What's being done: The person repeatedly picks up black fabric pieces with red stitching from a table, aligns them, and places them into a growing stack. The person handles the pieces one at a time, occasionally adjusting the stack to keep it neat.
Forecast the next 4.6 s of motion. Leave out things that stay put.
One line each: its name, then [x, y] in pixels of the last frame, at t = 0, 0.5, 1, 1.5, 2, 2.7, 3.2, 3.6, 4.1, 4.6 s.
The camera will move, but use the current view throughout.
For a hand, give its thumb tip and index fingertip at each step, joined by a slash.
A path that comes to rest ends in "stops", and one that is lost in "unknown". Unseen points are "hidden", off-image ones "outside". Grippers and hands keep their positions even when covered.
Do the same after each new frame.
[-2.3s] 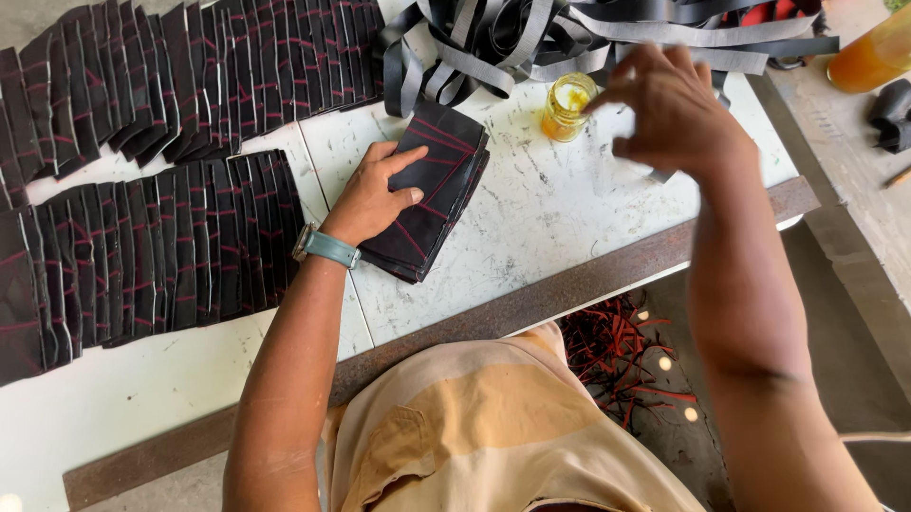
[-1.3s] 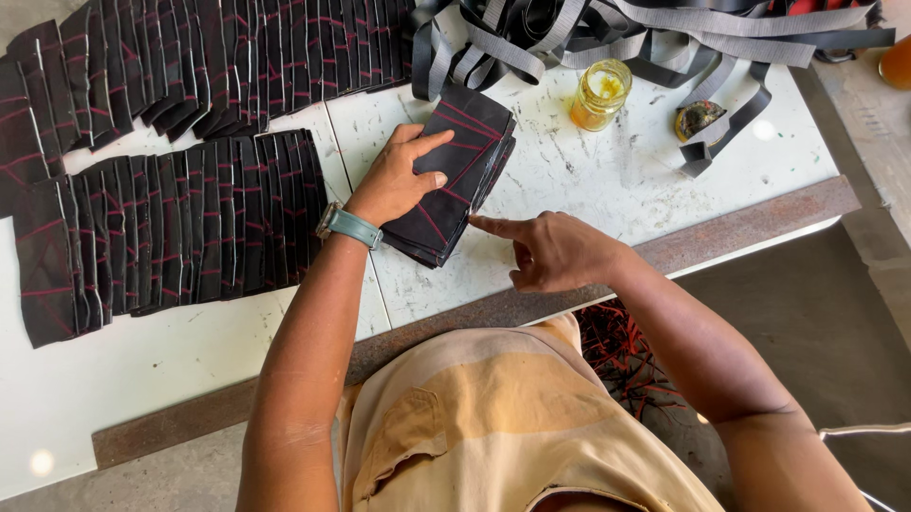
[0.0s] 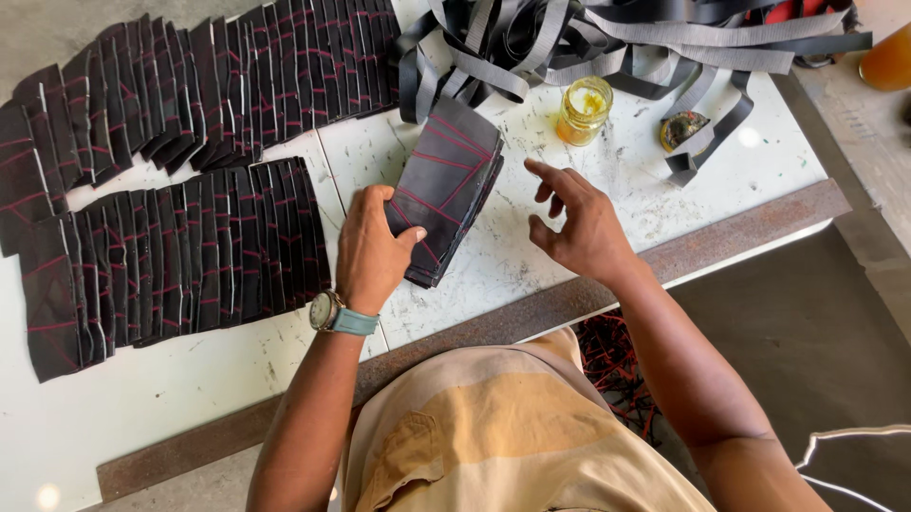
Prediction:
black fabric piece with red stitching: [444, 185] [403, 149] outside outside [18, 297] [44, 310] stops
black fabric piece with red stitching: hidden [463, 174] [463, 174] [463, 174] [463, 174] [472, 219] [478, 197] [485, 193] [466, 196] [468, 190]
stack of black fabric pieces with red stitching: [453, 208] [453, 208] [453, 208] [453, 208] [453, 208] [462, 233] [463, 217] [464, 212] [466, 194] [466, 194]
left hand: [422, 229]/[389, 195] [389, 200]/[372, 187] outside outside [18, 342]/outside [411, 318]/[402, 230] [424, 284]/[417, 220] [444, 267]/[417, 178] [453, 209]/[427, 178] [455, 205]/[422, 175]
right hand: [537, 225]/[530, 163] [479, 204]/[523, 106] [480, 203]/[504, 111] [509, 203]/[538, 133] [510, 202]/[535, 138] [528, 196]/[497, 112] [521, 195]/[501, 97] [554, 186]/[552, 94] [587, 146]/[575, 107] [617, 150]/[605, 98]

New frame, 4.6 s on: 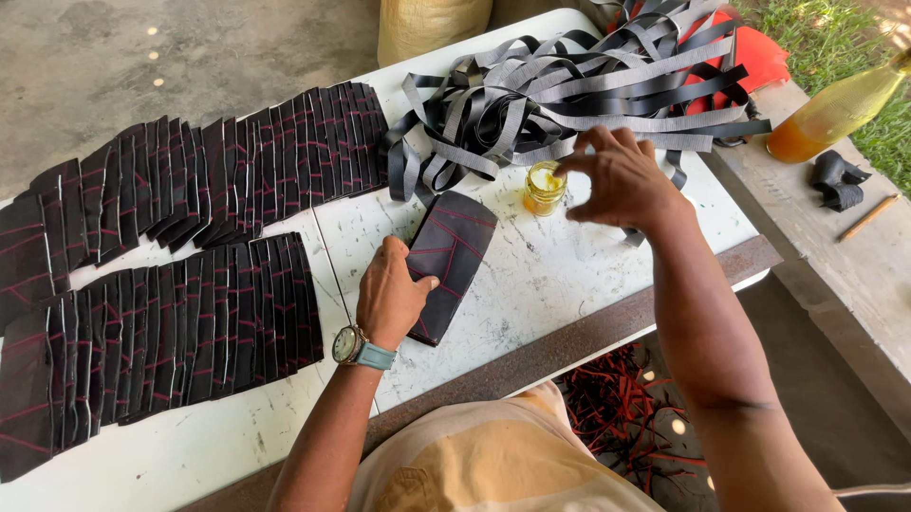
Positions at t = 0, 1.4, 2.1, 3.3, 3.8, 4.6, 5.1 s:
black fabric piece with red stitching: [446, 265] [442, 265] [441, 261] [446, 256] [442, 254] [415, 193] [414, 184]
left hand: [434, 280]/[403, 254] [428, 287]/[428, 250] [426, 281]/[426, 245] [429, 274]/[421, 240] [428, 267]/[416, 238] [412, 232]/[398, 187] [411, 227]/[388, 178]
right hand: [572, 225]/[556, 183] [524, 286]/[494, 222] [516, 308]/[491, 247] [574, 206]/[549, 170] [574, 202]/[540, 177] [562, 269]/[522, 194] [522, 266]/[477, 204]

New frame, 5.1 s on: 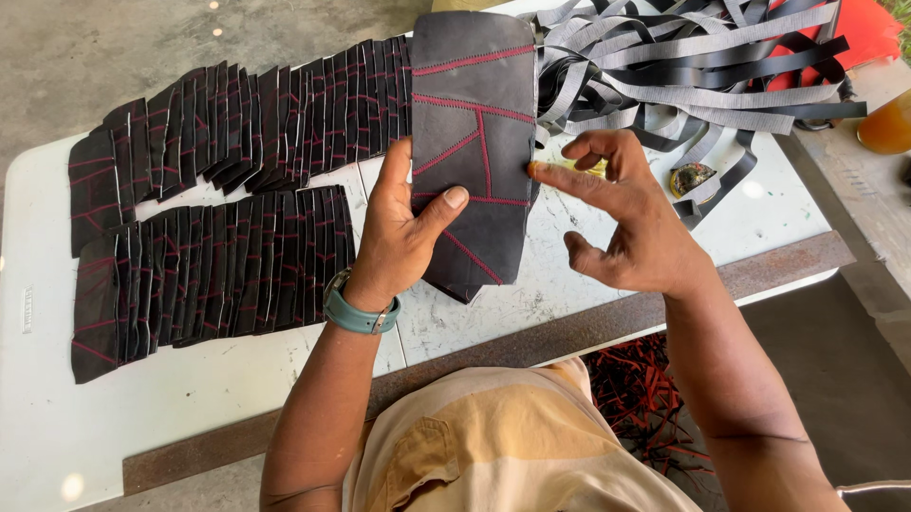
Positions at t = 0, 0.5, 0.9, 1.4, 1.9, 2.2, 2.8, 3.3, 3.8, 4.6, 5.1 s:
black fabric piece with red stitching: [473, 149] [468, 130] [463, 126] [466, 137] [493, 181] [504, 196] [492, 163] [475, 138] [449, 152] [510, 196] [514, 196]
left hand: [467, 190]/[449, 138] [461, 174]/[441, 119] [461, 170]/[442, 110] [461, 179]/[444, 125] [477, 225]/[469, 156] [482, 236]/[480, 177] [479, 211]/[464, 141] [467, 176]/[448, 114] [442, 200]/[431, 149] [488, 231]/[490, 179] [489, 234]/[491, 182]
right hand: [576, 244]/[538, 173] [568, 256]/[532, 205] [567, 271]/[522, 243] [568, 309]/[531, 280] [610, 197]/[582, 150] [637, 142]/[606, 83] [604, 219]/[555, 189] [565, 279]/[526, 255] [639, 199]/[605, 162] [658, 228]/[644, 142] [633, 224]/[602, 170]

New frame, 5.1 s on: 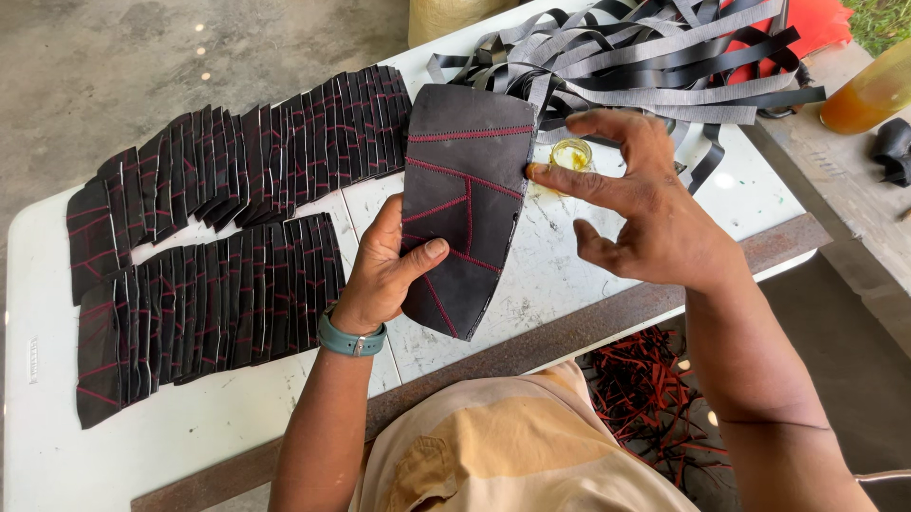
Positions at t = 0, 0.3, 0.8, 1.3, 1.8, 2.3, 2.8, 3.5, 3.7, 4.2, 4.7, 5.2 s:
black fabric piece with red stitching: [467, 208] [462, 203] [447, 178] [444, 165] [428, 148] [245, 196] [38, 325] [86, 344] [118, 332] [94, 352] stops
left hand: [447, 245]/[445, 196] [446, 242]/[442, 191] [440, 219]/[426, 165] [439, 203]/[420, 153] [424, 189]/[402, 136] [173, 242]/[159, 215] [13, 374]/outside [68, 385]/[55, 384] [87, 375]/[56, 390] [50, 395]/[55, 392] [78, 413]/[104, 414] [69, 406]/[87, 404]
right hand: [582, 223]/[537, 175] [575, 247]/[515, 214] [562, 219]/[518, 179] [547, 250]/[496, 227] [528, 296]/[478, 273] [544, 274]/[530, 223] [547, 263]/[533, 209] [543, 267]/[526, 218] [543, 271]/[524, 220] [573, 256]/[566, 199] [568, 235]/[560, 184] [568, 241]/[557, 190]

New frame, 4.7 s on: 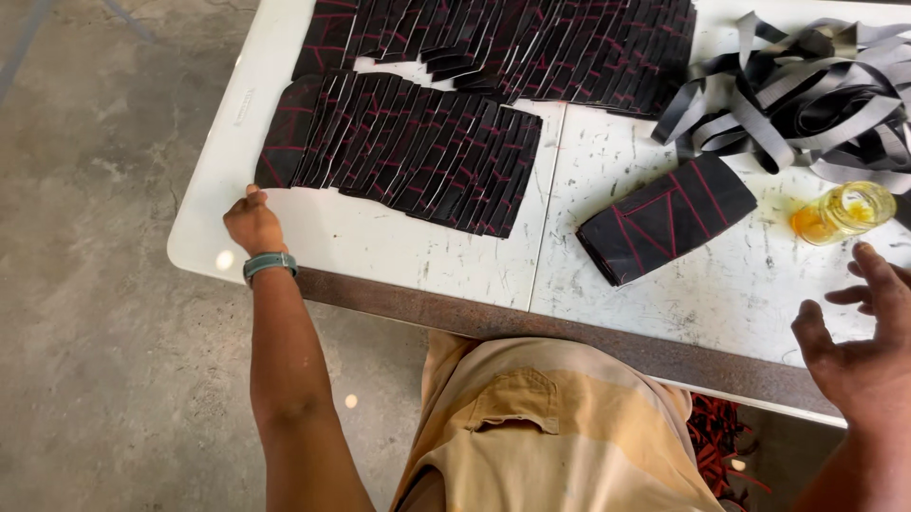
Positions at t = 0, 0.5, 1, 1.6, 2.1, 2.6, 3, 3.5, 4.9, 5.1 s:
black fabric piece with red stitching: [668, 216] [668, 216] [668, 216] [668, 216] [688, 231] [716, 185] [775, 231] [785, 235] [778, 249] [771, 243]
left hand: [253, 184]/[267, 196] [249, 174]/[258, 180] [617, 369]/[623, 331] [693, 263]/[691, 187] [652, 245]/[639, 209] [679, 195]/[695, 164] [721, 239]/[753, 189] [727, 247]/[759, 202] [718, 258]/[755, 188] [715, 254]/[753, 184]
right hand: [809, 304]/[862, 251] [797, 309]/[843, 253] [864, 284]/[891, 220] [856, 276]/[842, 223] [861, 276]/[832, 228] outside outside outside [907, 356]/outside [871, 355]/outside

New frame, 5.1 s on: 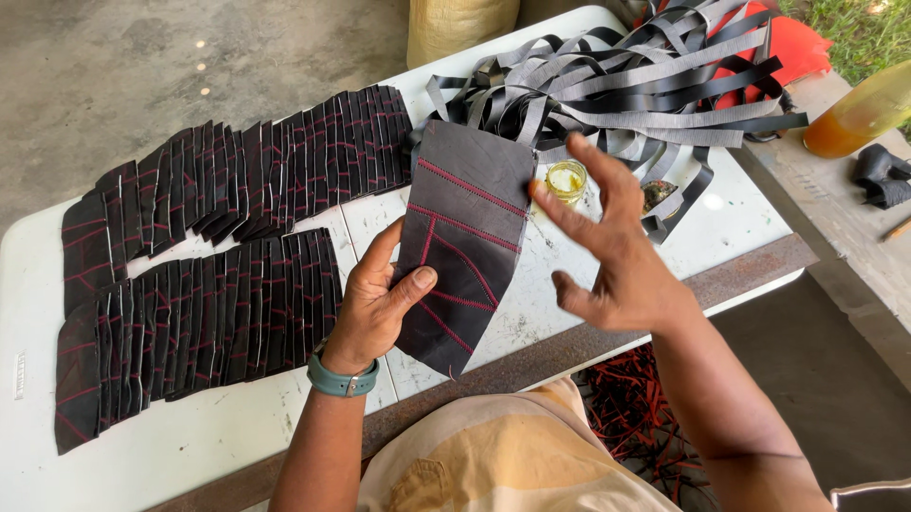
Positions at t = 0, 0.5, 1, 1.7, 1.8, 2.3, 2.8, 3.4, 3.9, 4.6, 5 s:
black fabric piece with red stitching: [461, 245] [460, 239] [410, 228] [411, 220] [412, 223] [422, 214] [453, 199] [444, 193] [410, 193] [410, 190] [462, 185]
left hand: [432, 274]/[428, 212] [429, 270]/[422, 207] [417, 273]/[399, 221] [412, 258]/[401, 225] [416, 259]/[403, 222] [418, 251]/[398, 206] [445, 245]/[424, 196] [436, 244]/[413, 194] [427, 257]/[395, 196] [405, 246]/[396, 217] [447, 241]/[440, 210]
right hand: [565, 280]/[533, 190] [561, 273]/[527, 215] [589, 218]/[565, 180] [577, 210]/[555, 180] [577, 216]/[555, 185] [597, 235]/[570, 194] [560, 273]/[519, 210] [542, 278]/[502, 215] [579, 232]/[551, 190] [601, 233]/[564, 194] [569, 294]/[527, 224]

